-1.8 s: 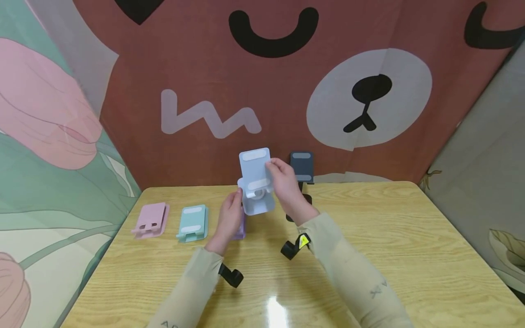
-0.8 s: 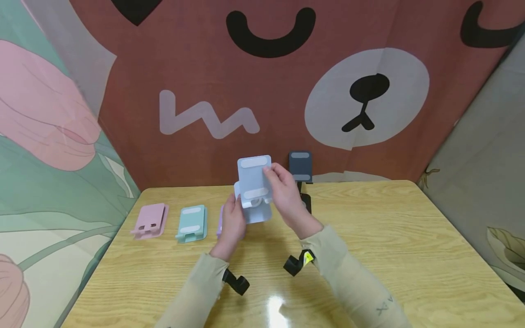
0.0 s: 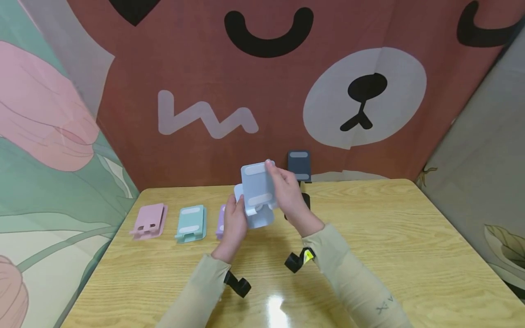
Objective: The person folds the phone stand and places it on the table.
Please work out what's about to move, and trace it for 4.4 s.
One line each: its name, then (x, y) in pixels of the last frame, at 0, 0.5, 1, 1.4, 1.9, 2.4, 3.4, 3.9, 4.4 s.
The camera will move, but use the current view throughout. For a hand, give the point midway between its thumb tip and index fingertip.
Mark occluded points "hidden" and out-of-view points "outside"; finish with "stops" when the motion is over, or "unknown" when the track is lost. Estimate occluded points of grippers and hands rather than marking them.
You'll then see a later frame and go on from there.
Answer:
light blue phone stand: (257, 194) (256, 200) (256, 202) (256, 203) (257, 203) (257, 204) stops
right hand: (264, 169) (263, 178) (263, 181) (263, 182) (262, 180) (263, 177) (265, 180) (266, 181) (266, 184)

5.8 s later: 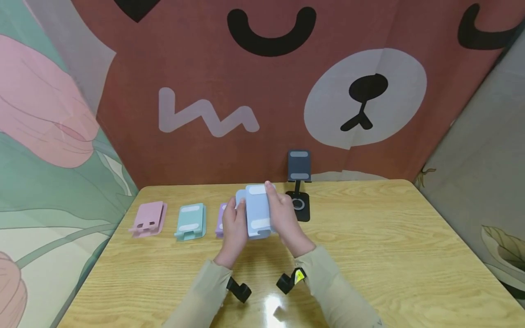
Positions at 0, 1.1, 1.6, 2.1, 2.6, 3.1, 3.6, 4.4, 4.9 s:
left hand: (247, 199) (252, 198) (261, 199) stops

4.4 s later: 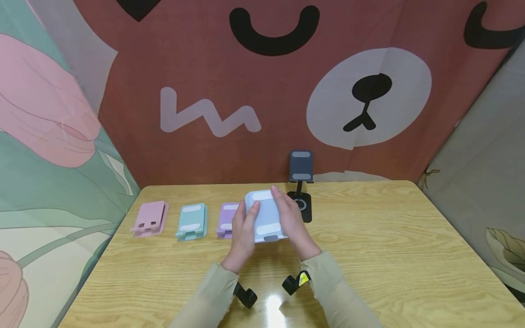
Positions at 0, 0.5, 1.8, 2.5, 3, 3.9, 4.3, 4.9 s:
right hand: (274, 191) (274, 193) (274, 196) (275, 201) (275, 202) (281, 198) (296, 191) (306, 180)

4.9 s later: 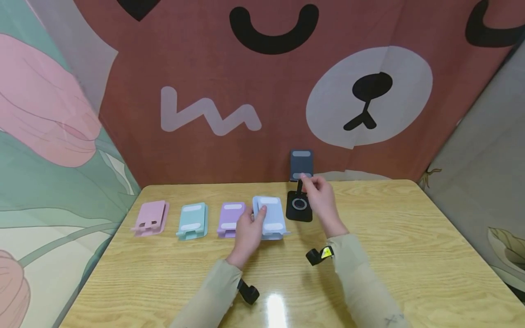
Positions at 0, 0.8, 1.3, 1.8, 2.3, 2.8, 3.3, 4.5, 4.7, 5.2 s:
light blue phone stand: (271, 217) (276, 221) (278, 220) (279, 220) (279, 220) (281, 221) (279, 222) (279, 224) (280, 231) (280, 231)
black phone stand: (300, 182) (300, 182) (300, 183) (301, 183) (307, 180) (311, 182) (311, 184) (309, 187) (308, 186) (298, 182)
left hand: (265, 207) (271, 215) (272, 214) (271, 215) (271, 214) (272, 217) (269, 219) (269, 218) (268, 215) (267, 206)
right hand: (307, 179) (317, 157) (313, 163) (313, 164) (317, 165) (321, 165) (320, 167) (319, 169) (317, 167) (307, 162)

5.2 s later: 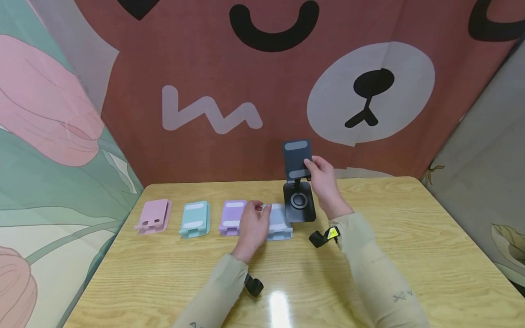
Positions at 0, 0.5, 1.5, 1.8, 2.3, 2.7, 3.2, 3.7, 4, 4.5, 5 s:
black phone stand: (299, 179) (288, 180) (275, 185) (276, 187) (279, 191) (281, 192) (279, 192) (278, 195) (277, 196) (276, 199) (275, 204)
right hand: (308, 160) (297, 159) (283, 164) (284, 155) (288, 152) (287, 155) (285, 157) (283, 159) (280, 161) (281, 167) (280, 175)

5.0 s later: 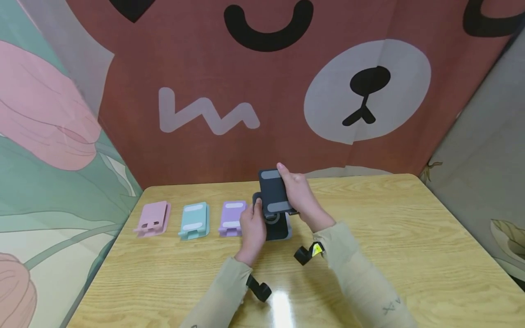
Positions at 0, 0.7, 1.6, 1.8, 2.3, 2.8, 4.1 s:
right hand: (277, 175) (275, 184) (275, 191) (275, 191) (277, 190) stops

